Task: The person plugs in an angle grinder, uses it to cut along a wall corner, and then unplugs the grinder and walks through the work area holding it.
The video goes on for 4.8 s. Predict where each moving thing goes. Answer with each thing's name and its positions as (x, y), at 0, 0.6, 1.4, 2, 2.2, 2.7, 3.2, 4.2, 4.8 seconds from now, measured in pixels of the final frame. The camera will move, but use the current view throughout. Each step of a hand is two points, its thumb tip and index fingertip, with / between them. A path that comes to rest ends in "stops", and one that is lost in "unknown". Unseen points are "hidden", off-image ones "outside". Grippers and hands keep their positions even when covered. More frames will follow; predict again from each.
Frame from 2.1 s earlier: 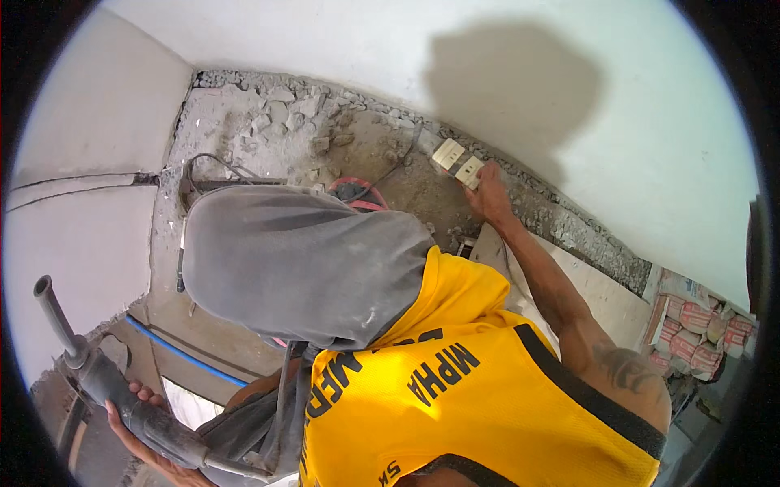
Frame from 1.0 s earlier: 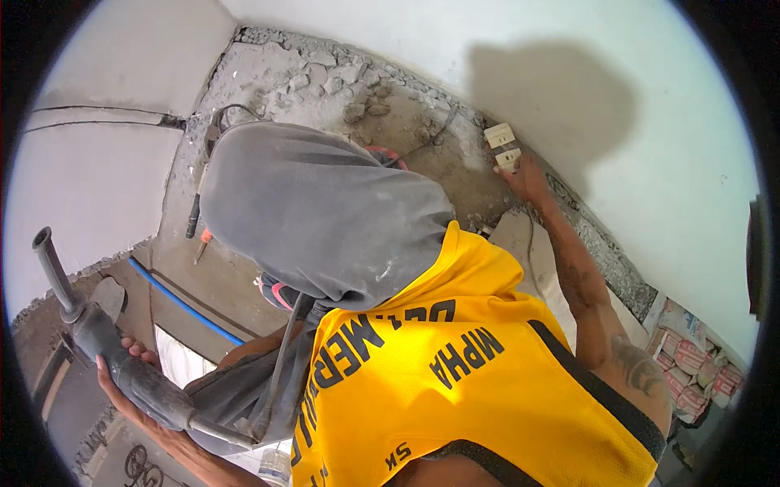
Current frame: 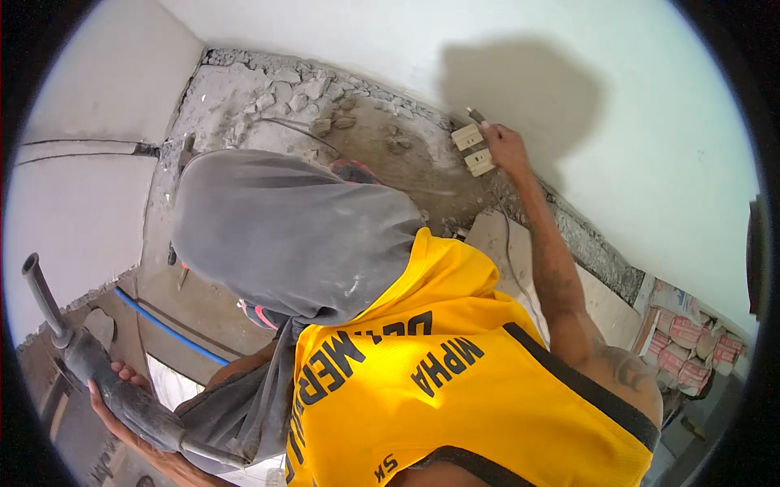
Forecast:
grey-blue angle grinder: (106, 381) (104, 382) (107, 378) (107, 376) (108, 379) (104, 371) (108, 360) (69, 318) (58, 321)
dark power plug with cord: (478, 118) (478, 144) (482, 140) (478, 140) (474, 140) (474, 138) (442, 168) stops
left hand: (94, 382)/(111, 362) (95, 383)/(111, 361) (99, 377)/(112, 356) (98, 376)/(112, 355) (100, 380)/(113, 358) (95, 365)/(109, 344) (107, 357)/(123, 339) (68, 315)/(83, 284) (47, 323)/(62, 281)
right hand: (486, 127)/(488, 134) (484, 142)/(496, 143) (488, 137)/(498, 131) (487, 143)/(494, 135) (481, 145)/(487, 136) (487, 142)/(485, 135) (462, 100)/(469, 96) (328, 158)/(340, 146) (235, 137)/(256, 122)

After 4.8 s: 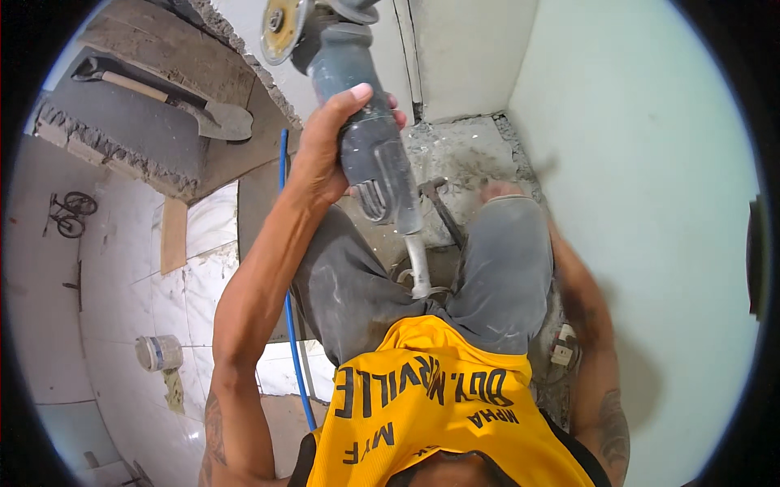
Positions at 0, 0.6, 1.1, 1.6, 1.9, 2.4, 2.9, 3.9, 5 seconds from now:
grey-blue angle grinder: (352, 97) outside (419, 87) (466, 130) (460, 154) (459, 157) (453, 147) (446, 145) (448, 141)
left hand: (361, 86)/(387, 98) outside/(439, 12) (427, 104)/(418, 103) (474, 165)/(439, 142) (468, 186)/(442, 162) (471, 184)/(445, 166) (468, 176)/(443, 157) (442, 151)/(441, 160) (443, 155)/(446, 162)
right hand: (491, 193)/(502, 200) outside/(406, 10) (440, 85)/(427, 98) (488, 135)/(455, 133) (480, 155)/(448, 156) (479, 151)/(454, 160) (445, 155)/(453, 161) (442, 154)/(450, 157) (444, 150)/(451, 154)

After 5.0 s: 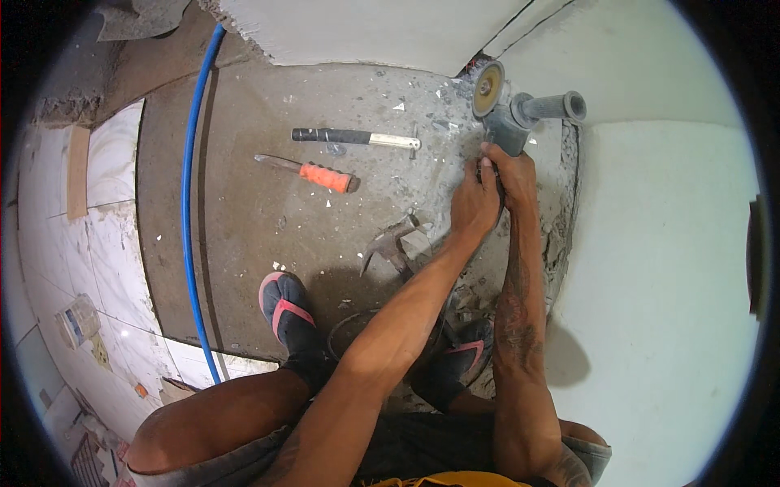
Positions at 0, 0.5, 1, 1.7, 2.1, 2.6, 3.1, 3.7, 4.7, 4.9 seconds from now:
grey-blue angle grinder: (505, 134) (507, 130) (507, 130) (507, 127) (506, 127) (502, 129) (500, 127) (502, 128) (493, 120) (503, 127)
left hand: (489, 161)/(483, 160) (493, 156)/(482, 155) (491, 156)/(484, 156) (490, 152)/(486, 154) (489, 150)/(484, 157) (485, 152)/(478, 156) (483, 152)/(478, 153) (485, 150)/(478, 153) (485, 150)/(463, 137) (486, 149)/(464, 139)

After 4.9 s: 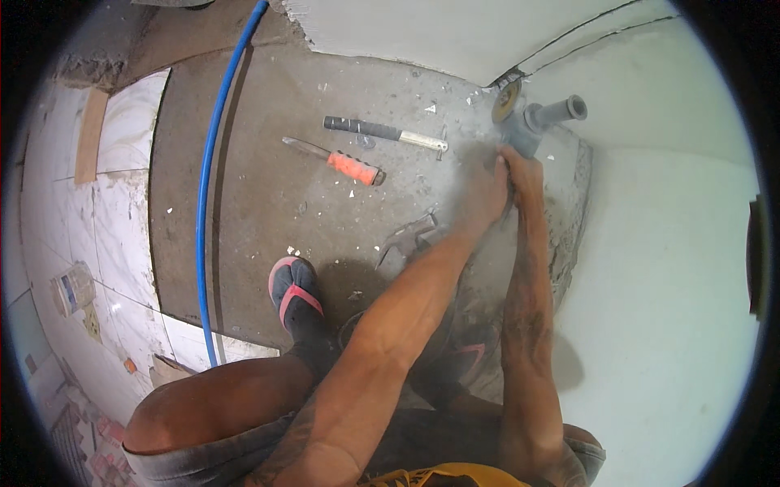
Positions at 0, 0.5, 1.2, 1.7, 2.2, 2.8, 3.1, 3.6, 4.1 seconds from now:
grey-blue angle grinder: (520, 139) (518, 136) (532, 134) (530, 132) (542, 126) (535, 124) (534, 128) (532, 128) (563, 127)
left hand: (503, 158)/(482, 146) (502, 159)/(480, 152) (515, 158)/(497, 164) (514, 158)/(497, 162) (523, 157)/(506, 158) (517, 156)/(498, 153) (515, 158)/(497, 158) (512, 155)/(493, 158) (543, 158)/(522, 152)
right hand: (506, 147)/(509, 158) (505, 146)/(505, 156) (516, 144)/(514, 153) (515, 143)/(513, 152) (523, 139)/(522, 145) (519, 136)/(517, 139) (518, 142)/(516, 151) (515, 143)/(513, 148) (544, 139)/(542, 143)

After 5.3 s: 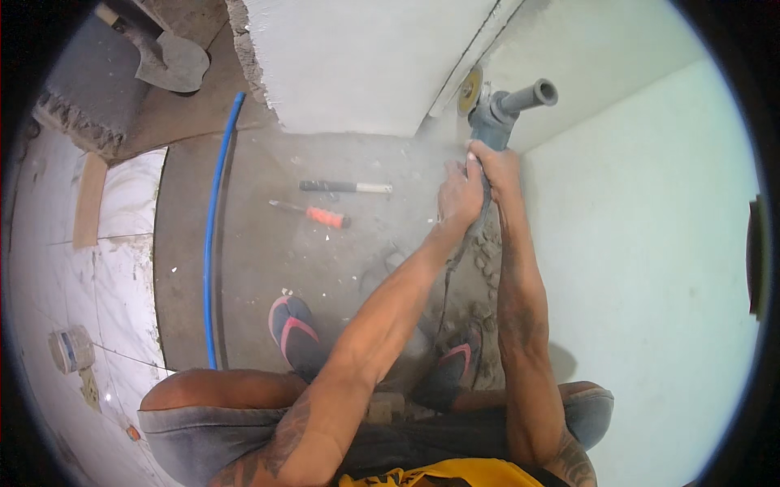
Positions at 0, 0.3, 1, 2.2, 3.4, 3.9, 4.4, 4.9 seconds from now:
grey-blue angle grinder: (490, 130) (496, 122) (529, 104) (486, 139) (501, 119) (544, 77) (541, 79) (522, 93)
left hand: (475, 157)/(460, 165) (481, 151)/(465, 159) (509, 128)/(492, 138) (471, 165)/(457, 173) (485, 145)/(472, 152) (521, 104)/(509, 119) (522, 104)/(505, 115) (503, 121)/(487, 130)
right hand: (475, 143)/(478, 152) (481, 137)/(482, 146) (510, 112)/(512, 121) (466, 158)/(468, 162) (485, 132)/(489, 140) (524, 86)/(524, 94) (522, 87)/(523, 98) (504, 104)/(506, 113)

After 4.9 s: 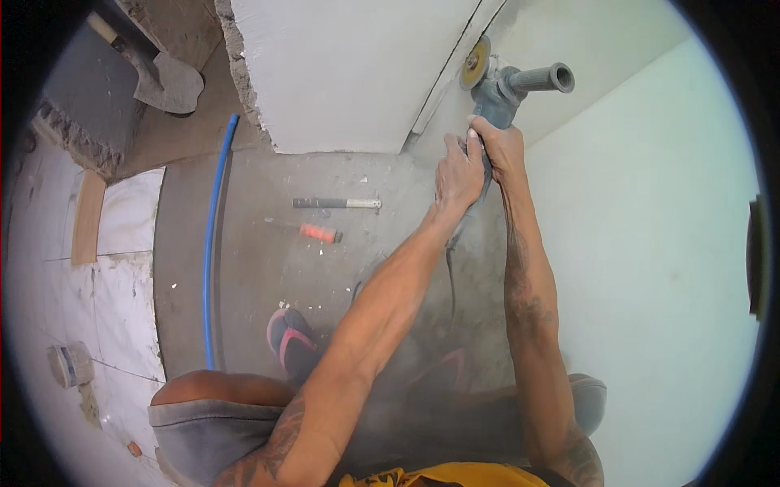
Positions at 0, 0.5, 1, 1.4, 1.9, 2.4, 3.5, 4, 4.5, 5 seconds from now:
grey-blue angle grinder: (494, 107) (476, 129) (501, 97) (539, 56) (539, 57) (502, 99) (536, 48) (562, 24) (521, 68) (573, 9)
left hand: (477, 135)/(463, 144) (461, 154)/(450, 164) (484, 125)/(468, 136) (518, 82)/(497, 93) (517, 82)/(490, 90) (481, 125)/(467, 136) (516, 77)/(494, 87) (542, 47)/(512, 52) (500, 95)/(483, 107) (553, 30)/(524, 46)
right hand: (477, 119)/(480, 127) (461, 143)/(464, 150) (482, 111)/(486, 118) (516, 64)/(518, 77) (515, 63)/(517, 75) (483, 110)/(484, 120) (514, 58)/(515, 69) (540, 32)/(539, 49) (501, 82)/(503, 94) (550, 20)/(550, 34)

